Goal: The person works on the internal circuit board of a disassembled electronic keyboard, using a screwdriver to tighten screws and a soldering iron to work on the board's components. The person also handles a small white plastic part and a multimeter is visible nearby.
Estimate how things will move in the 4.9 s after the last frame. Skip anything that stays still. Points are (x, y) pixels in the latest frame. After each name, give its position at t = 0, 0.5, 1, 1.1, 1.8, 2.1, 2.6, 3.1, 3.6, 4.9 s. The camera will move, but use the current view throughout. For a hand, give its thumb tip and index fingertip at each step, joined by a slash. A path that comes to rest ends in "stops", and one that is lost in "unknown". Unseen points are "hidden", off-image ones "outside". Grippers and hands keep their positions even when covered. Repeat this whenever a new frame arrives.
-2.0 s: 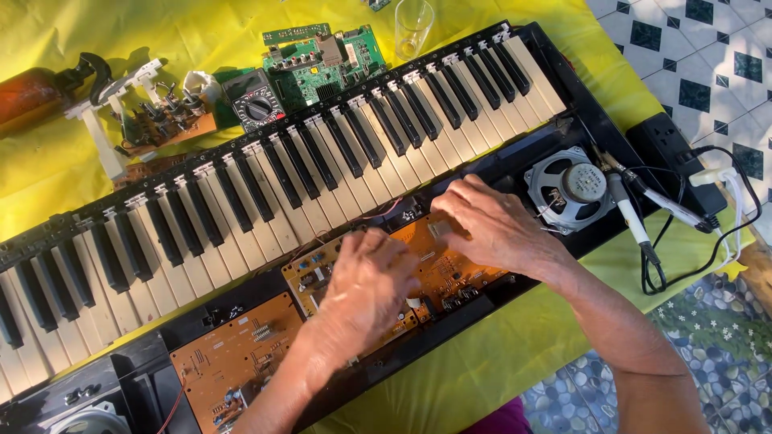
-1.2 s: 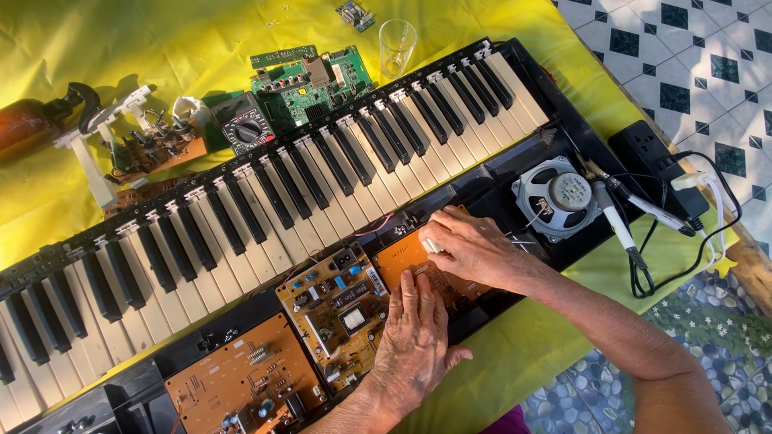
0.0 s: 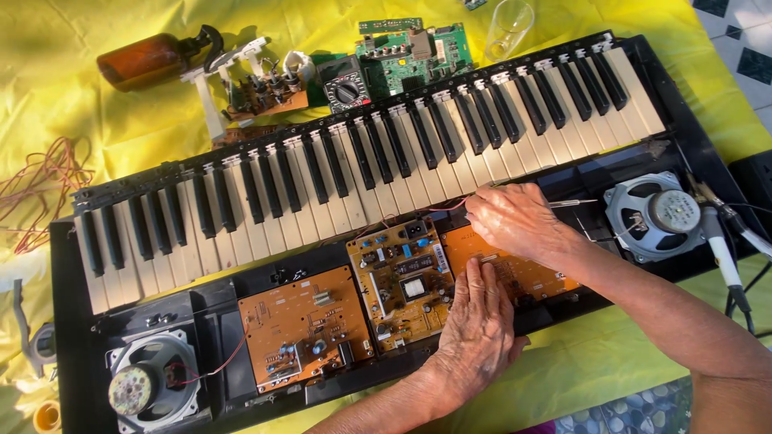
small metal screwdriver: (557, 204) (556, 208) (557, 209) (556, 210) (506, 198) (532, 218) (572, 288) (588, 280) (508, 279) (562, 262)
left hand: (526, 338)/(500, 280) (529, 339)/(499, 280) (529, 337)/(500, 283) (529, 337)/(500, 284) (534, 347)/(501, 278) (510, 300)/(498, 267) (512, 264)/(521, 273) (531, 297)/(535, 294) (527, 345)/(534, 309) (519, 342)/(533, 310)
right hand: (470, 216)/(475, 208) (477, 212)/(485, 210) (477, 208)/(491, 211) (478, 207)/(491, 210) (504, 197)/(499, 202) (514, 218)/(516, 223) (533, 247)/(531, 253) (557, 250)/(564, 260) (499, 273)/(500, 270) (487, 269)/(486, 271)

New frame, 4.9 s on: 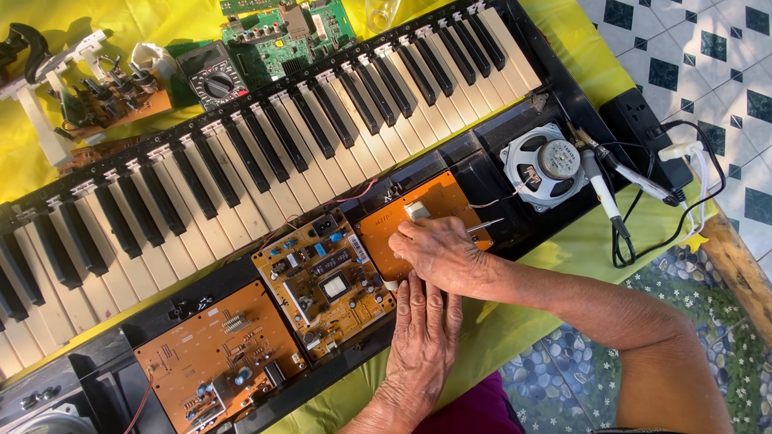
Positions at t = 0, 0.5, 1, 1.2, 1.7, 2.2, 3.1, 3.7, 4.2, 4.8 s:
small metal screwdriver: (475, 228) (488, 238) (476, 235) (451, 261) (442, 262) (410, 251) (421, 251) (411, 245) (410, 253) (420, 252)
left hand: (446, 316)/(452, 282) (448, 318)/(454, 281) (385, 272)/(394, 268) (382, 261)/(393, 266) (398, 256)/(393, 262) (391, 249)/(391, 262) (411, 249)/(396, 252) (412, 259)/(402, 246) (416, 262)/(405, 254) (412, 256)/(407, 251)
right hand: (408, 250)/(408, 252) (408, 248)/(413, 245) (451, 255)/(456, 234) (424, 277)/(425, 263) (416, 274)/(417, 264) (403, 260)/(401, 251) (408, 256)/(406, 245) (392, 252)/(401, 233) (386, 268)/(396, 241) (399, 278)/(403, 243)

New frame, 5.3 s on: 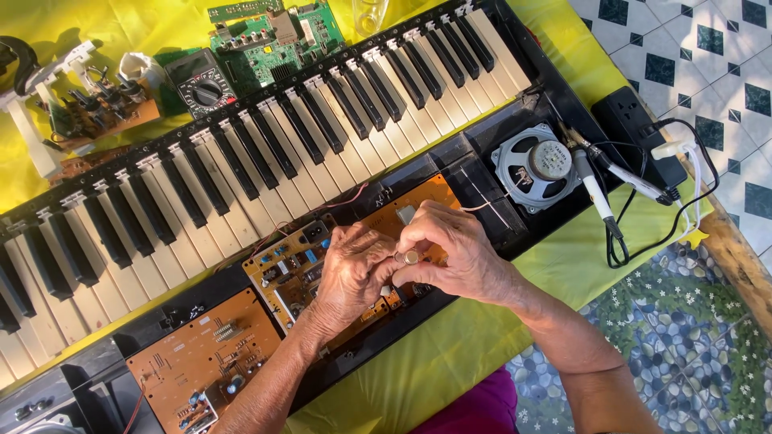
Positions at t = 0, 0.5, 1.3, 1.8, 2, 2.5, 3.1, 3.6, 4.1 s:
small metal screwdriver: (408, 257) (403, 261) (458, 227) (398, 194) (400, 193) (408, 188) (413, 181) stops
left hand: (411, 260)/(398, 259) (404, 261)/(397, 264) (412, 270)/(399, 245) (428, 285)/(402, 237) (429, 284)/(403, 236) (425, 280)/(404, 236) stops
right hand: (390, 283)/(396, 251) (392, 274)/(391, 255) (465, 232)/(454, 213) (398, 202)/(387, 188) (402, 201)/(389, 189) (406, 190)/(396, 181) (413, 182)/(400, 176) stops

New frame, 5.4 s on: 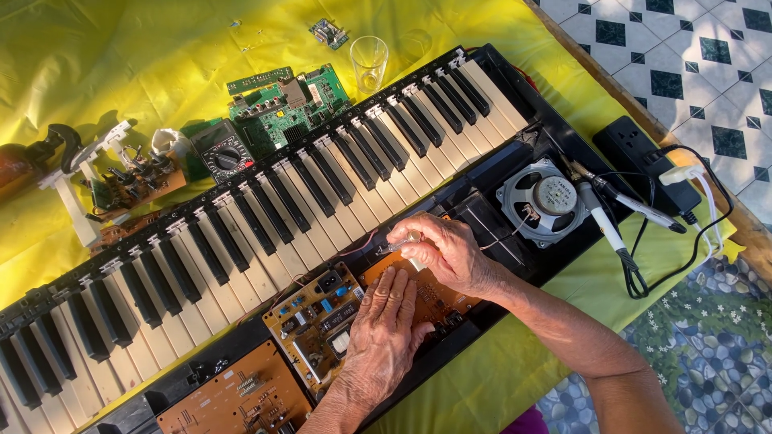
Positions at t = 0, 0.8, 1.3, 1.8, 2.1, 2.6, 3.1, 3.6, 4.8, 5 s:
small metal screwdriver: (407, 239) (406, 238) (407, 234) (465, 236) (450, 267) (484, 294) (498, 279) (475, 251) (450, 246) (453, 248)
left hand: (435, 323)/(413, 281) (359, 258)/(366, 259) (368, 254)/(375, 255) (372, 240)/(370, 245) (422, 260)/(420, 263) (454, 284)/(454, 283) (456, 277)/(459, 277) (508, 360)/(477, 301) (469, 333)/(477, 300) (468, 333)/(477, 302)
right hand: (407, 243)/(395, 235) (403, 245)/(395, 235) (405, 239)/(397, 229) (451, 238)/(439, 226) (424, 265)/(421, 252) (456, 272)/(457, 279) (455, 277)/(455, 277) (460, 261)/(461, 257) (454, 259)/(457, 249) (457, 261)/(462, 254)

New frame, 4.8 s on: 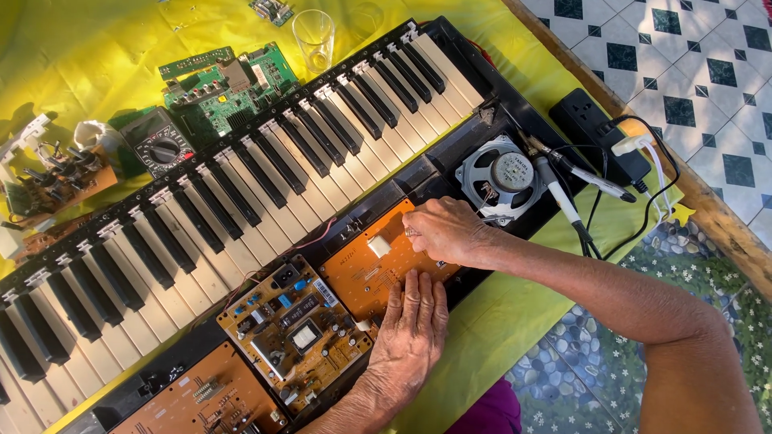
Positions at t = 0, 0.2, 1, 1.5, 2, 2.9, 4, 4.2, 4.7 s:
small metal screwdriver: (413, 231) (415, 234) (476, 250) (463, 252) (461, 251) (436, 247) hidden hidden hidden
left hand: (432, 318)/(439, 284) (432, 318)/(438, 286) (460, 334)/(432, 277) (456, 330)/(430, 276) stops
right hand: (417, 244)/(419, 233) (419, 246)/(423, 239) (462, 265)/(458, 250) (449, 265)/(447, 256) (447, 262)/(446, 256) (433, 250)/(448, 240) (445, 249)/(438, 252) (435, 250)/(431, 235) (440, 251)/(439, 248)

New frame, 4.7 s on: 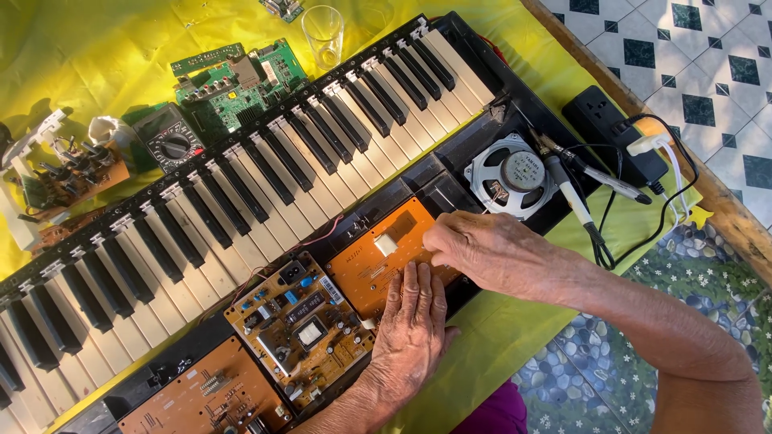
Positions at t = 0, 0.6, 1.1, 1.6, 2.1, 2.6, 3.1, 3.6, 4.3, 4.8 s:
small metal screwdriver: hidden hidden hidden (430, 229) (439, 239) (449, 229) (377, 234) (371, 230) (435, 194) (415, 189)
right hand: (447, 249)/(445, 247) (448, 248)/(432, 244) (418, 237)/(421, 206) (429, 232)/(433, 221) (436, 238)/(438, 231) (448, 236)/(455, 215) (378, 239)/(371, 220) (377, 239)/(369, 221) (363, 225)/(353, 230) (345, 236)/(354, 231)

